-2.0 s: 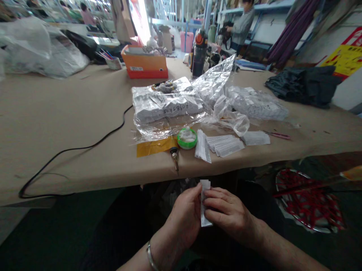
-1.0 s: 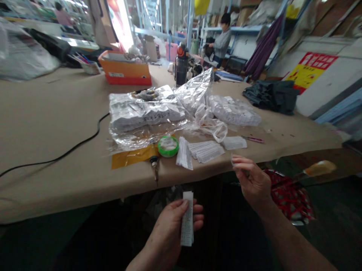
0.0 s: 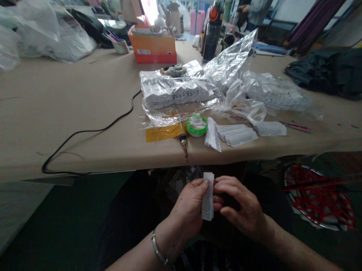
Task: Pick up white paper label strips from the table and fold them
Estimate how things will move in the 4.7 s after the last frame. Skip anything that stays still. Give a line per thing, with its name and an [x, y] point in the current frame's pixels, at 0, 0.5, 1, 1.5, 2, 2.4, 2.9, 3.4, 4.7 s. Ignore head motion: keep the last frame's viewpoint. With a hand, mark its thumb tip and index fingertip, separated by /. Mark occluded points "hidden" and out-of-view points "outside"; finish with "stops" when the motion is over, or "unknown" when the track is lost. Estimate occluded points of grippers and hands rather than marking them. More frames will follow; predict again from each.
white paper label strips: [208, 196] [216, 213] [209, 207] [204, 208] [190, 180] [188, 172] [188, 169] [189, 173] hidden
left hand: [213, 180]/[217, 183] [224, 196]/[228, 209] [220, 194]/[221, 201] [213, 191]/[214, 199] [193, 180]/[198, 180] [186, 170]/[190, 172] [185, 168]/[189, 168] [186, 174]/[191, 175] [222, 170]/[216, 172]
right hand: [220, 209]/[217, 188] [225, 205]/[214, 194] [214, 198]/[207, 180] [209, 187]/[208, 189] [193, 175]/[195, 178] [190, 168]/[192, 173] [190, 165]/[190, 168] [201, 173]/[197, 169] [243, 149]/[236, 141]

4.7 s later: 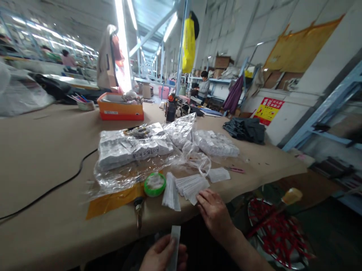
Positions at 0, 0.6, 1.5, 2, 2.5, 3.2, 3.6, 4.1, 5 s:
white paper label strips: [174, 248] [181, 256] [178, 267] outside outside outside outside outside outside
left hand: [184, 234]/[178, 238] [188, 239]/[188, 240] [184, 244]/[182, 245] [183, 246]/[184, 249] [169, 246]/[171, 254] outside outside outside outside
right hand: [202, 201]/[195, 194] [188, 267]/outside [218, 195]/[218, 186] outside outside outside outside/[163, 270] outside outside

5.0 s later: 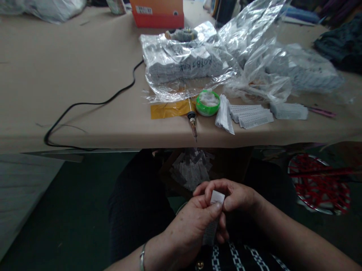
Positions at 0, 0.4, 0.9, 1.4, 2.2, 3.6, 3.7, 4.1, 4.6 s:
white paper label strips: [213, 217] [204, 204] [199, 179] [196, 154] [195, 148] hidden hidden hidden hidden
white paper label strips: hidden hidden hidden hidden hidden [229, 123] [231, 128] [215, 172] [215, 178]
left hand: [225, 202]/[228, 224] [213, 187]/[216, 205] [205, 178]/[209, 193] [194, 152]/[198, 153] [192, 144]/[196, 147] [205, 170]/[207, 174] [211, 170]/[212, 174] [225, 160]/[223, 160] [223, 166]/[219, 169]
right hand: [228, 213]/[209, 202] [210, 189]/[206, 177] [202, 173]/[205, 178] [200, 150]/[201, 155] [199, 141]/[198, 145] [238, 135]/[231, 132] [239, 139]/[233, 137] [230, 186]/[220, 185] [262, 134]/[255, 131]

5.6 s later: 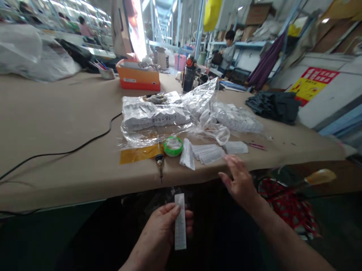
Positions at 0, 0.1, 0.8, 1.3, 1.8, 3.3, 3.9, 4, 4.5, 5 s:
white paper label strips: [180, 221] [182, 222] [181, 224] [175, 227] [176, 234] [170, 254] [167, 258] [166, 260] [161, 261] [163, 219]
left hand: [186, 207]/[184, 209] [186, 207]/[183, 210] [185, 210]/[184, 209] [178, 211]/[176, 217] [179, 213]/[184, 216] [180, 235]/[183, 246] [180, 232]/[181, 243] [180, 231]/[182, 241] [174, 229]/[175, 245] [171, 217]/[175, 228]
right hand: [220, 174]/[222, 158] [225, 166]/[233, 149] [196, 239]/[190, 243] [183, 244]/[181, 247] [190, 226]/[185, 209] [179, 234]/[171, 218] [175, 237]/[171, 215] [173, 241]/[167, 221] [170, 228]/[172, 230] [166, 214]/[170, 216]

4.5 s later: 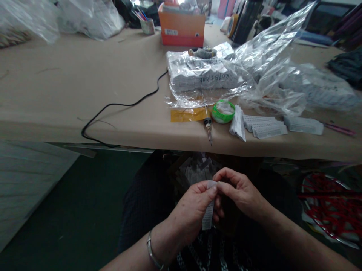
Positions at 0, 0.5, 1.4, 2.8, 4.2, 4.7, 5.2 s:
white paper label strips: [209, 205] [210, 176] [211, 153] hidden hidden hidden hidden
white paper label strips: hidden hidden hidden [243, 131] [234, 176] [228, 178] [229, 182]
left hand: [223, 187]/[221, 199] [219, 176]/[222, 186] [210, 150]/[213, 154] [212, 166]/[214, 166] [242, 164]/[241, 165] [241, 166]/[236, 166] [240, 169]/[235, 169]
right hand: [216, 184]/[216, 186] [213, 172]/[215, 175] [215, 149]/[214, 152] [249, 142]/[245, 137] [239, 185]/[235, 187] [277, 153]/[284, 133] [307, 146]/[300, 141]

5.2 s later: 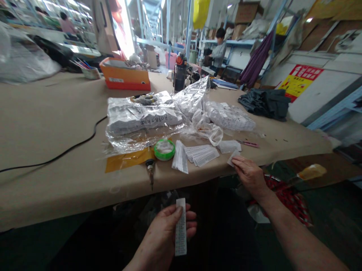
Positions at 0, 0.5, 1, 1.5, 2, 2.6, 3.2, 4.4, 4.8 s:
white paper label strips: [180, 227] [176, 229] [172, 238] [178, 266] [172, 260] [163, 249] [153, 204] [152, 206] hidden
left hand: [189, 207]/[187, 207] [183, 211]/[183, 211] [181, 211]/[183, 215] [191, 241]/[194, 260] [183, 234]/[188, 250] [170, 226]/[174, 241] [151, 202]/[155, 203] [149, 207]/[154, 208] [155, 217]/[158, 214]
right hand: [235, 165]/[231, 161] [181, 239]/[176, 242] [184, 242]/[179, 226] [192, 253]/[179, 240] [180, 244]/[173, 219] [166, 222]/[170, 225] [155, 200]/[158, 203] [169, 199]/[167, 196] [193, 176]/[188, 171]

